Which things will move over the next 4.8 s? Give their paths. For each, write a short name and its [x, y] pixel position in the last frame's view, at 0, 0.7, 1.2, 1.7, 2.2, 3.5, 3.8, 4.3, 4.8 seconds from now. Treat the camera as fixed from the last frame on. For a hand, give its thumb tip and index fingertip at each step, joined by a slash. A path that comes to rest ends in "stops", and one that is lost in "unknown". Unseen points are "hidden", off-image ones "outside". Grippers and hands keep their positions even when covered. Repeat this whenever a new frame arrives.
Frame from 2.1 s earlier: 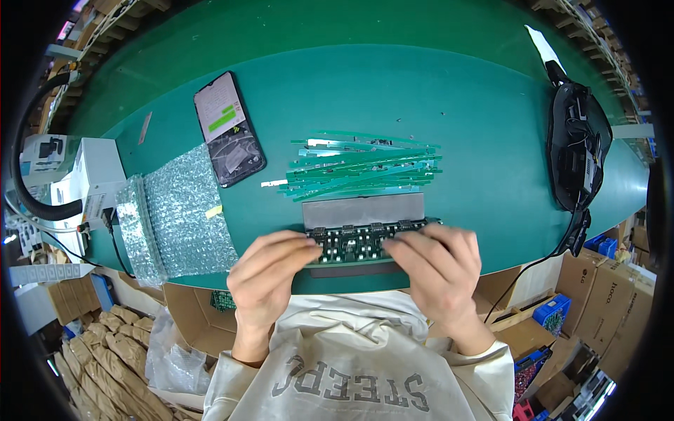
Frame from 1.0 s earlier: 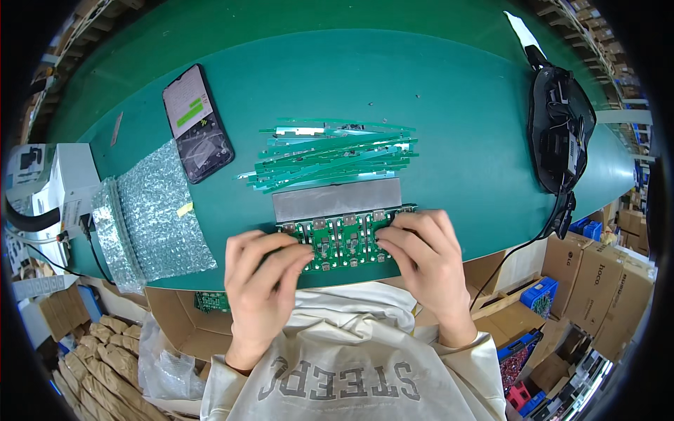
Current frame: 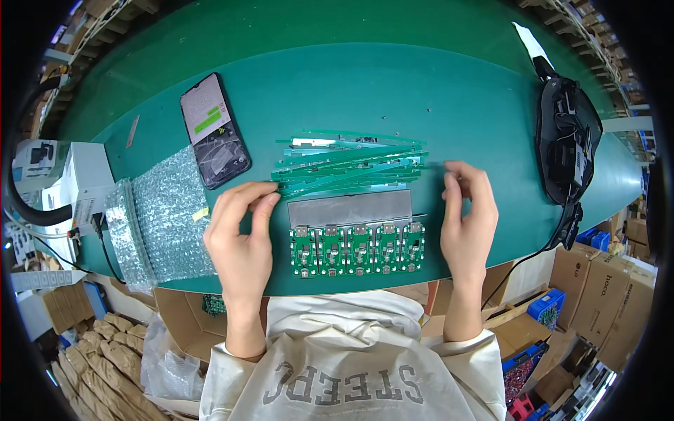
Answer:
green circuit board panel: [356, 250] [350, 218] [360, 215] [352, 226] [424, 175] hidden hidden hidden hidden
bubble wrap sheet with yellow tape: [160, 223] [160, 223] [160, 223] [160, 223] [160, 223] [175, 218] [168, 217] [172, 211] [119, 254]
left hand: [269, 199]/[267, 189] [288, 211]/[276, 182] [290, 222]/[289, 210] [345, 230]/[334, 217] [258, 154]/[273, 178] [151, 240]/[116, 234] [124, 259]/[116, 244] [113, 271]/[124, 243] [147, 264]/[149, 237]
right hand: [449, 183]/[447, 171] [406, 205]/[417, 182] [423, 209]/[426, 199] [359, 241]/[358, 213] [430, 161]/[433, 156] [445, 280]/[441, 279] [447, 273]/[443, 272] [214, 336]/[205, 284] [151, 256]/[134, 222]

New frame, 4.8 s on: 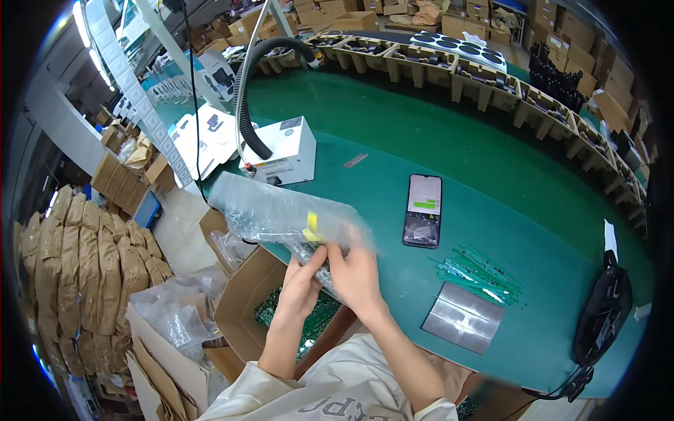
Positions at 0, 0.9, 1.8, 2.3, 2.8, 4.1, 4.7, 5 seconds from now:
bubble wrap sheet with yellow tape: [295, 223] [347, 204] [356, 185] [363, 186] stops
green circuit board panel: hidden [336, 221] [514, 237] [524, 269] [467, 308] [467, 305] [478, 301] [475, 300]
left hand: [309, 248]/[315, 234] [301, 247]/[306, 231] [318, 251]/[307, 224] [432, 303]/[440, 297] [448, 293]/[457, 278] [444, 298]/[455, 286] [446, 282]/[458, 268] [442, 283]/[451, 274]
right hand: [326, 247]/[330, 217] [357, 232]/[362, 222] [523, 242]/[534, 238] [535, 284]/[545, 274] [493, 323]/[497, 313] [486, 316]/[490, 311] [504, 309]/[510, 295] [504, 308]/[509, 299]

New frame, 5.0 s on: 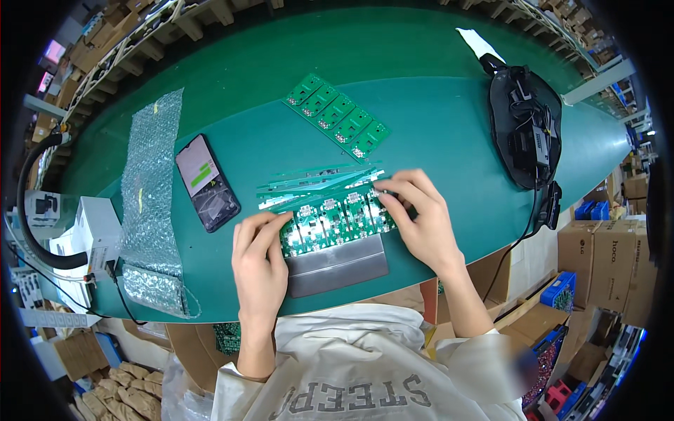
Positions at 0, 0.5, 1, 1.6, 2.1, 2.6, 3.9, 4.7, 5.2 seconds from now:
green circuit board panel: [335, 221] [330, 222] [325, 224] [332, 222] [325, 216] [336, 244] [338, 263] [375, 268] [443, 286]
left hand: [282, 232]/[284, 217] [289, 238]/[291, 232] [299, 236]/[301, 225] [277, 220]/[275, 200] [289, 258]/[273, 227] [283, 260]/[279, 249] [337, 309]/[333, 276] [372, 301]/[366, 272] [361, 285]/[365, 258]
right hand: [381, 202]/[379, 189] [371, 219]/[371, 212] [350, 233]/[339, 225] [377, 207]/[381, 181] [369, 240]/[375, 203] [386, 235]/[390, 222] [360, 291]/[351, 276] [380, 262]/[387, 239] [439, 280]/[433, 266]

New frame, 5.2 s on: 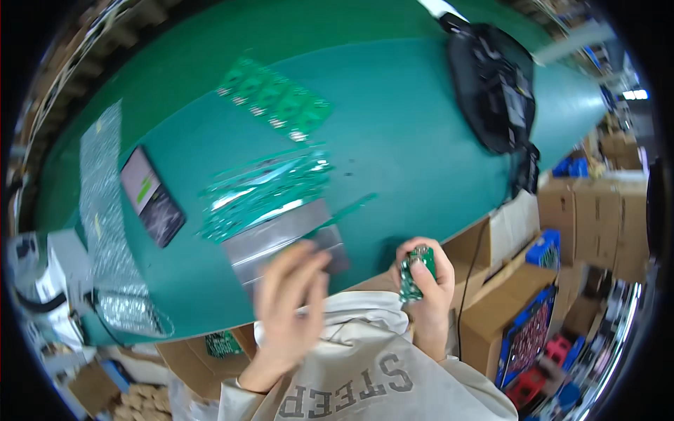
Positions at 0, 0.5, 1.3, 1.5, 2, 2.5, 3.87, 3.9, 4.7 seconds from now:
bubble wrap sheet with yellow tape: [105, 226] [105, 226] [105, 226] [113, 241] [114, 243] [120, 237] [110, 224] stops
green circuit board panel: hidden hidden hidden hidden [128, 308] [129, 309] [311, 216] [310, 220] [272, 236]
thin green board edge strip: [339, 216] [300, 190] hidden hidden hidden hidden hidden hidden hidden
left hand: [325, 281]/[323, 253] [256, 210]/[258, 204] [149, 286]/[123, 289] [141, 295]/[130, 306] [133, 318]/[117, 317] [127, 332]/[117, 327] [237, 234]/[230, 220] [233, 232]/[227, 219] [230, 250]/[223, 228]
right hand: [411, 266]/[404, 250] [420, 266]/[424, 261] [281, 355]/[261, 342] [192, 340]/[181, 328] [149, 314]/[143, 299] [137, 313]/[140, 303] [362, 202]/[353, 185] [359, 206]/[350, 190] [318, 217]/[295, 203]

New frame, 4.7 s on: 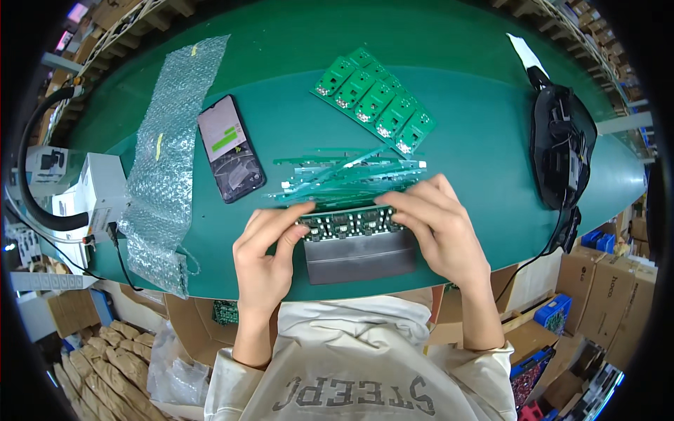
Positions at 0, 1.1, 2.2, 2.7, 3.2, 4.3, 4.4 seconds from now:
green circuit board panel: [351, 223] [358, 221] [358, 227] [356, 178] [368, 239] [361, 243] [360, 240]
left hand: [300, 226]/[303, 202] [314, 227]/[319, 211] [315, 265]/[299, 225] [302, 217]/[291, 189] [316, 262]/[306, 252] [298, 253]/[299, 241] [298, 252]/[298, 239]
right hand: [398, 218]/[383, 199] [398, 227]/[398, 216] [404, 247]/[422, 203] [401, 209]/[411, 179] [418, 230]/[424, 218] [412, 246]/[421, 231] [412, 247]/[421, 232]

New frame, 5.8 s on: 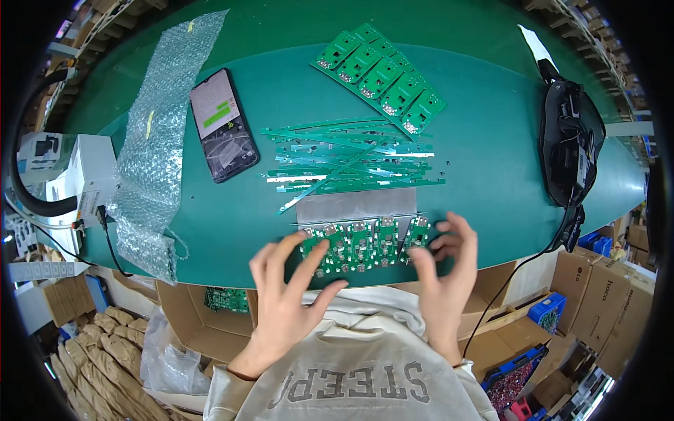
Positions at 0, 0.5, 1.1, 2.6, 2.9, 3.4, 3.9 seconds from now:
green circuit board panel: [363, 244] [398, 246] [426, 252] hidden hidden hidden hidden
left hand: [334, 282]/[323, 249] [380, 288]/[390, 260] [404, 280]/[412, 253] [205, 227]/[198, 212] [143, 226]/[127, 219] [147, 221]/[138, 242] [126, 235]/[136, 244]
right hand: [408, 249]/[446, 215] [399, 252]/[421, 222] [418, 262]/[440, 226] [446, 294]/[439, 292] [362, 311]/[349, 303] [164, 266]/[149, 251] [154, 250]/[156, 245]

